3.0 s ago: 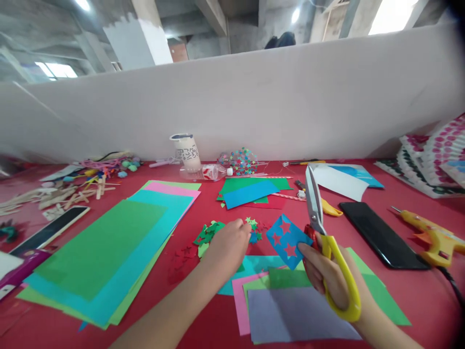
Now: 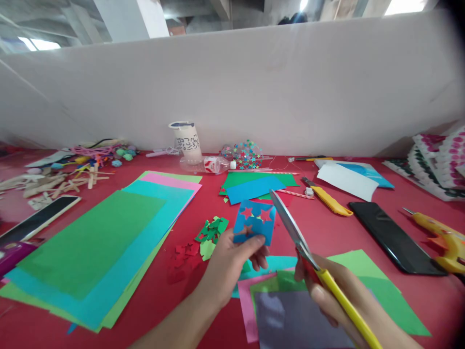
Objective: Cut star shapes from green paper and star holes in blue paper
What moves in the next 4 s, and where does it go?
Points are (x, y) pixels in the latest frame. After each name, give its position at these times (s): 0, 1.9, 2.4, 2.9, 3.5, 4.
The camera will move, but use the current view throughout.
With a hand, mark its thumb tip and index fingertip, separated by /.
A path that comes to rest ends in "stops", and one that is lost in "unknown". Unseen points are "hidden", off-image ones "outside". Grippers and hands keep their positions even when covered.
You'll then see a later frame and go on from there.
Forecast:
yellow-handled scissors: (315, 267) hidden hidden hidden (305, 279) hidden
blue paper with star holes: (255, 224) (244, 222) stops
left hand: (266, 235)/(264, 246) (253, 233)/(244, 248) (252, 233)/(243, 249) (251, 233)/(244, 247) stops

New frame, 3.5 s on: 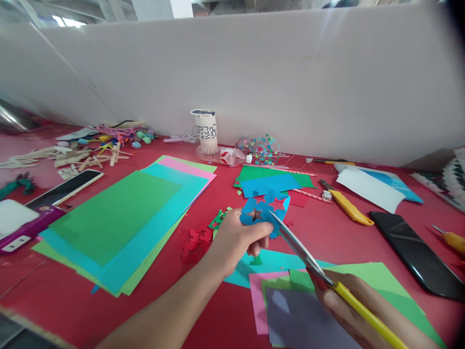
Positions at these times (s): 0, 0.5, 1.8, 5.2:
left hand: (271, 226)/(264, 239) (274, 224)/(266, 237) (273, 225)/(266, 235) (281, 223)/(286, 231)

